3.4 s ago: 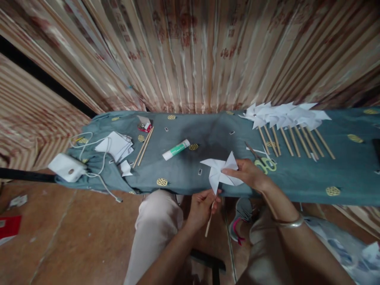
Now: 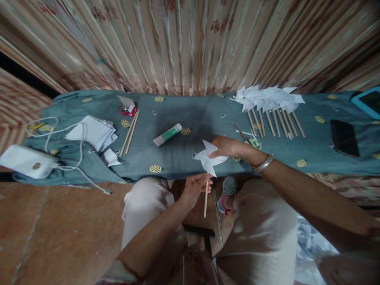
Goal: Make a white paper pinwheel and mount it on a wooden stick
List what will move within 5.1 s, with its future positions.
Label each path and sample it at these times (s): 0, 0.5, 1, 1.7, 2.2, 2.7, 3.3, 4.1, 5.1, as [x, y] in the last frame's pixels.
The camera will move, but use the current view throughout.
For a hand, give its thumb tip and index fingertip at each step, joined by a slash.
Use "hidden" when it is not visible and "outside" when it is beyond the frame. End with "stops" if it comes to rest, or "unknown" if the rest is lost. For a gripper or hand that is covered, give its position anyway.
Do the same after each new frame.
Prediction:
white paper pinwheel on a wooden stick: [209, 160] [210, 156] [213, 150] [214, 145] [224, 129] [215, 120] [207, 113] [205, 108] [221, 116]
left hand: [213, 175]/[213, 178] [213, 174]/[211, 178] [215, 170]/[214, 169] [215, 166]/[212, 161] [226, 150]/[222, 148] [218, 139]/[215, 137] [210, 133]/[206, 133] [207, 131]/[204, 131] [218, 141]/[215, 140]
right hand: [210, 158]/[214, 158] [210, 157]/[214, 158] [214, 151]/[214, 150] [216, 143]/[211, 144] [228, 132]/[222, 133] [222, 129]/[219, 132] [213, 128]/[211, 133] [199, 146]/[200, 151] [249, 112]/[245, 115]

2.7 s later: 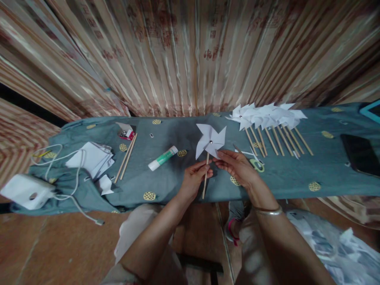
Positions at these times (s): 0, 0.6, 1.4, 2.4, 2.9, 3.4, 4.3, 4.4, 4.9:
white paper pinwheel on a wooden stick: [210, 144] [202, 138] [199, 132] [216, 140] [221, 145] [221, 145] [219, 143] [218, 142] [215, 140]
left hand: [214, 166]/[212, 162] [205, 159]/[202, 157] [202, 157]/[201, 155] [214, 167]/[212, 164] [216, 171]/[214, 170] [215, 172]/[214, 170] [213, 169]/[211, 166] [213, 168]/[211, 165] [212, 166]/[210, 163]
right hand: [218, 154]/[216, 156] [207, 154]/[208, 157] [194, 173]/[196, 176] [245, 136]/[242, 137] [252, 130]/[248, 130] [241, 135]/[242, 135] [237, 145]/[239, 142] [235, 146]/[237, 143] [224, 151]/[228, 144]

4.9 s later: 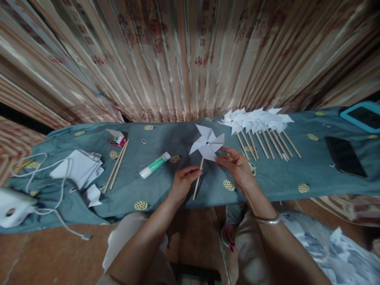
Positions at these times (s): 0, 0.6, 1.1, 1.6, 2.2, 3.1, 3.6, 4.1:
right hand: [215, 158]/[219, 149] [205, 161]/[211, 154] [231, 145]/[230, 145] [234, 144]/[231, 144] [230, 148]/[230, 148] [221, 157]/[223, 157] [214, 162]/[215, 162] [207, 164]/[208, 164]

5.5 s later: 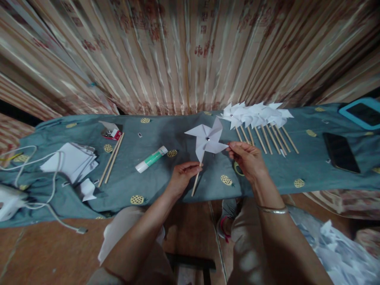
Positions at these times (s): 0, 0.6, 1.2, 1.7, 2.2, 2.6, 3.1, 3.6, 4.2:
right hand: [228, 145]/[229, 146] [220, 152]/[221, 154] [210, 158]/[210, 160] [202, 160]/[203, 164] [236, 140]/[232, 144] [231, 143]/[232, 144] [229, 145]/[230, 146] [226, 146]/[226, 148] [219, 151]/[220, 152]

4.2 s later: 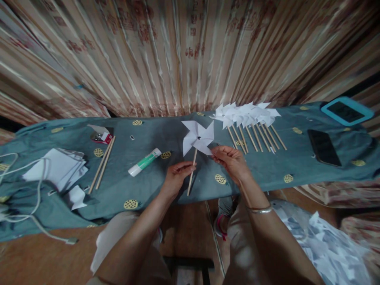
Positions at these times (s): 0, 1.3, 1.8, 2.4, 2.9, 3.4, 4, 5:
right hand: [212, 152]/[213, 152] [197, 159]/[200, 157] [220, 144]/[219, 149] [220, 145]/[220, 148] [215, 152]/[214, 156] [202, 155]/[203, 159] [189, 158]/[193, 166] [217, 146]/[219, 149]

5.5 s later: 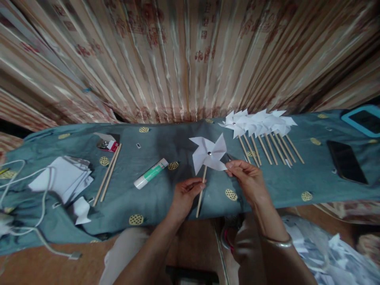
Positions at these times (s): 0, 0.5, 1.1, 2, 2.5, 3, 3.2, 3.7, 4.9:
right hand: [226, 165]/[228, 167] [222, 168]/[223, 170] [213, 174]/[216, 170] [205, 181]/[207, 174] [234, 157]/[232, 159] [230, 161]/[230, 166] [229, 163]/[229, 167] [224, 167]/[224, 170] [210, 175]/[213, 180]

